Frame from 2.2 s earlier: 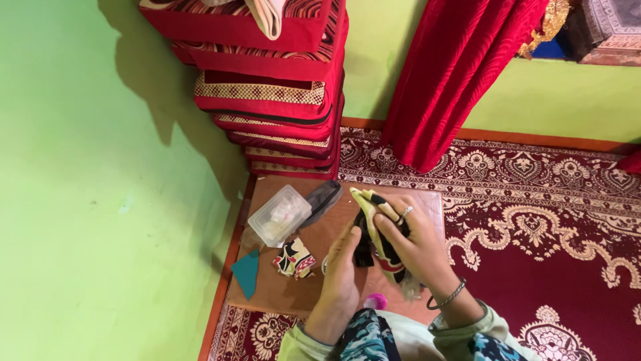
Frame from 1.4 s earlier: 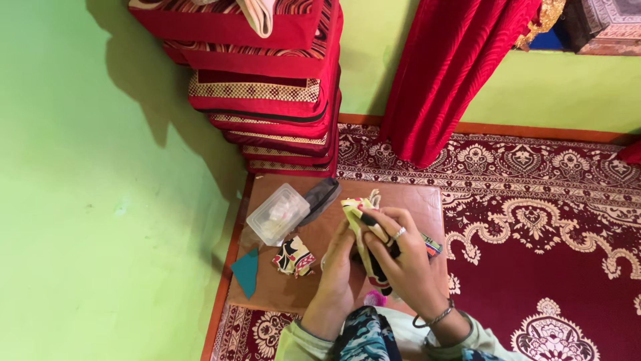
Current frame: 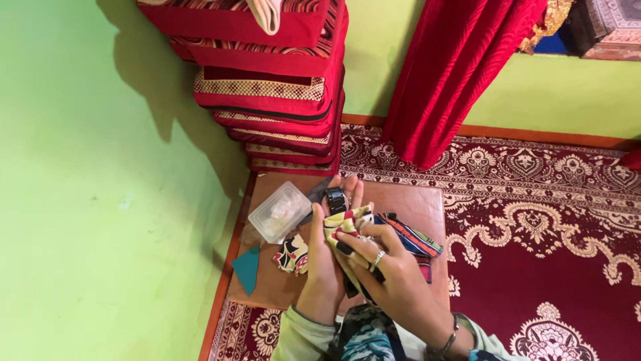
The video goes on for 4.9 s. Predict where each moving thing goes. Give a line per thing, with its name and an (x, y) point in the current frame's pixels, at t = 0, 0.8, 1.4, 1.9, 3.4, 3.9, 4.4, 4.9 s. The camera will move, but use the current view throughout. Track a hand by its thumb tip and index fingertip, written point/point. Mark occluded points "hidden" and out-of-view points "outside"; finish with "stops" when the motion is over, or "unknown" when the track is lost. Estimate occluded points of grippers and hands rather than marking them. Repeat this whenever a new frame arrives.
black wristwatch: (338, 202) (329, 197) (375, 252) (354, 186) (349, 189) (351, 209) (347, 211) (344, 213)
large yellow and black patterned cloth: (350, 241) (347, 246) (394, 187) (366, 233) (377, 240) (416, 236) (366, 205) (371, 211)
left hand: (313, 204)/(339, 179) (301, 179)/(323, 154) (360, 197)/(388, 188) (331, 176)/(356, 156) (348, 189)/(346, 171) (337, 201)/(348, 191) (347, 215)/(370, 201) (329, 206)/(350, 192)
right hand: (352, 258)/(343, 232) (347, 270)/(338, 241) (391, 199)/(392, 168) (363, 257)/(356, 227) (377, 257)/(378, 228) (426, 211)/(422, 195) (364, 240)/(356, 212) (376, 249)/(368, 223)

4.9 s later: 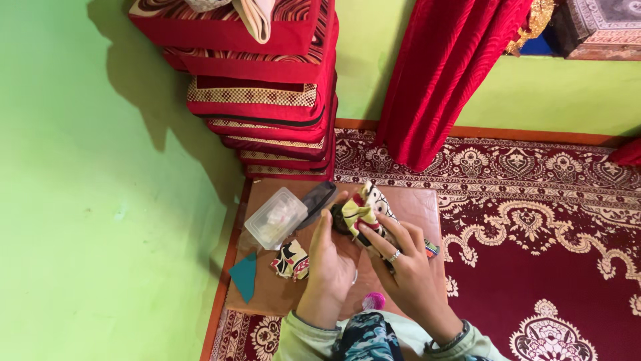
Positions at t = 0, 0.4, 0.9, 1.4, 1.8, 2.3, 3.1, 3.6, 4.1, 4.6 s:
black wristwatch: (339, 217) (337, 217) (334, 217) (326, 218) (337, 214) (330, 208) (351, 216) (335, 218) (331, 214) (326, 210)
large yellow and black patterned cloth: (365, 214) (408, 232) (369, 221) (400, 237) (386, 273) (400, 286) (372, 215) (352, 240) (363, 216) (344, 231)
left hand: (323, 211)/(344, 196) (314, 208)/(333, 195) (308, 209)/(328, 192) (306, 207)/(321, 194) (342, 218)/(336, 197) (326, 207)/(330, 192) (333, 208)/(357, 200) (317, 209)/(347, 207) (336, 209)/(368, 201) (306, 202)/(337, 190)
right hand: (370, 252)/(362, 226) (411, 237)/(413, 221) (376, 259)/(364, 238) (409, 231)/(401, 213) (370, 263)/(370, 246) (382, 277)/(379, 266) (367, 242)/(373, 205) (350, 275)/(345, 232) (367, 233)/(372, 192) (353, 278)/(334, 248)

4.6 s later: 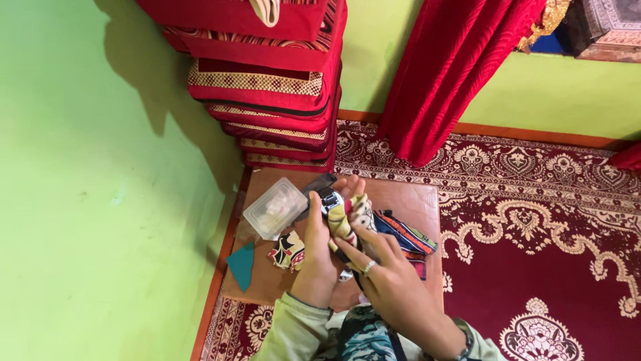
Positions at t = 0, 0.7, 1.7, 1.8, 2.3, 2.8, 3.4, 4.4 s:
black wristwatch: (332, 203) (346, 212) hidden hidden (332, 202) (329, 191) (365, 218) hidden
large yellow and black patterned cloth: (351, 226) (378, 237) (363, 201) (361, 203) (384, 246) (370, 263) (417, 223) (380, 206)
left hand: (312, 194)/(343, 183) (328, 200)/(356, 194) (347, 210)/(380, 199) (338, 203)/(372, 189) (319, 194)/(329, 173) (311, 183)/(325, 159) (379, 230)/(377, 200) (382, 246)/(379, 202)
right hand: (358, 273)/(340, 242) (373, 256)/(365, 231) (363, 241)/(355, 212) (361, 250)/(352, 220) (395, 248)/(387, 228) (359, 264)/(362, 237) (429, 231)/(428, 205) (383, 215)/(377, 189)

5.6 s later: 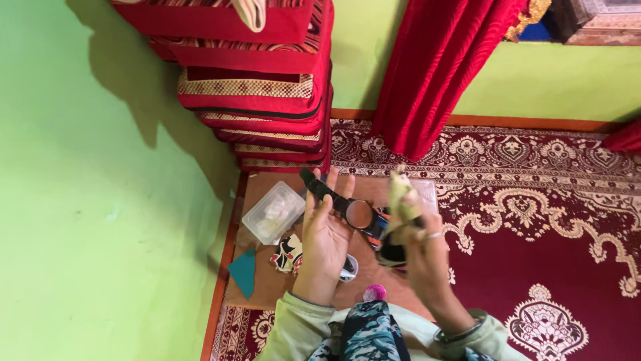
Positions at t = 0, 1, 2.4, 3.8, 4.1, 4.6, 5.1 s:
black wristwatch: (359, 214) (363, 213) hidden (342, 194) (339, 191) (363, 207) (352, 207)
large yellow and black patterned cloth: (402, 221) (386, 253) (362, 193) (364, 210) (365, 207) (384, 217) (383, 243)
left hand: (328, 197)/(316, 169) (366, 210)/(367, 199) (336, 209)/(367, 197) (337, 204)/(361, 191) (338, 201)/(348, 181) (360, 208)/(352, 176) (343, 200)/(331, 171)
right hand: (406, 229)/(405, 207) (380, 233)/(378, 230) (361, 222)/(355, 191) (363, 234)/(357, 208) (368, 235)/(359, 212) (375, 232)/(384, 198) (371, 242)/(382, 206)

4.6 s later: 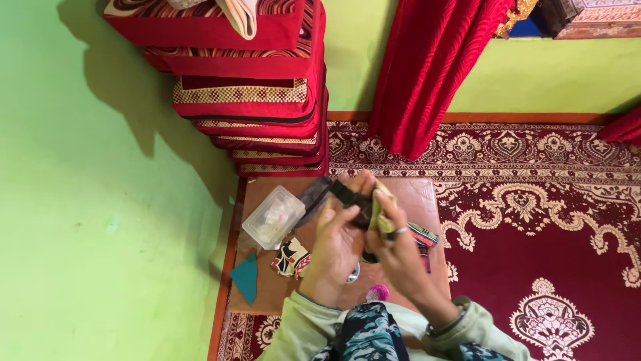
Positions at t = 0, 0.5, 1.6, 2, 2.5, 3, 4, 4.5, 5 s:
black wristwatch: (359, 207) (347, 207) (332, 209) (326, 210) (337, 209) (338, 208) (338, 205) (354, 236) (421, 263)
large yellow and black patterned cloth: (380, 216) (379, 242) (416, 243) (414, 252) (385, 248) (359, 244) stops
left hand: (355, 208)/(346, 176) (338, 200)/(325, 172) (322, 204)/(314, 174) (316, 201)/(303, 172) (325, 201)/(315, 173) (325, 205)/(317, 179) (322, 203)/(317, 175) (335, 219)/(348, 201) (402, 252)/(415, 250)
right hand: (372, 231)/(379, 197) (368, 241)/(378, 205) (414, 224)/(415, 227) (418, 237)/(430, 225) (358, 243)/(355, 218) (391, 222)/(394, 224) (377, 238)/(379, 223) (358, 254)/(364, 239) (425, 288)/(428, 282)

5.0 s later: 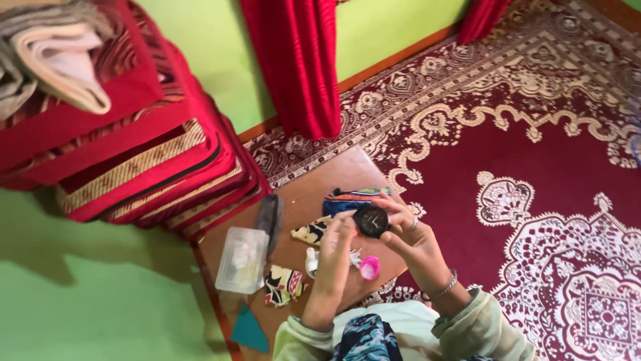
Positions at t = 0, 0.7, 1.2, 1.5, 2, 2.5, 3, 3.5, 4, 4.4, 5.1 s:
black wristwatch: (371, 221) (583, 249) outside outside outside outside outside outside outside outside outside
left hand: (351, 221)/(361, 213) (569, 248)/(570, 247) outside outside outside outside outside outside outside outside outside
right hand: (384, 239)/(383, 232) (596, 285)/(600, 269) outside outside outside outside outside outside outside outside outside

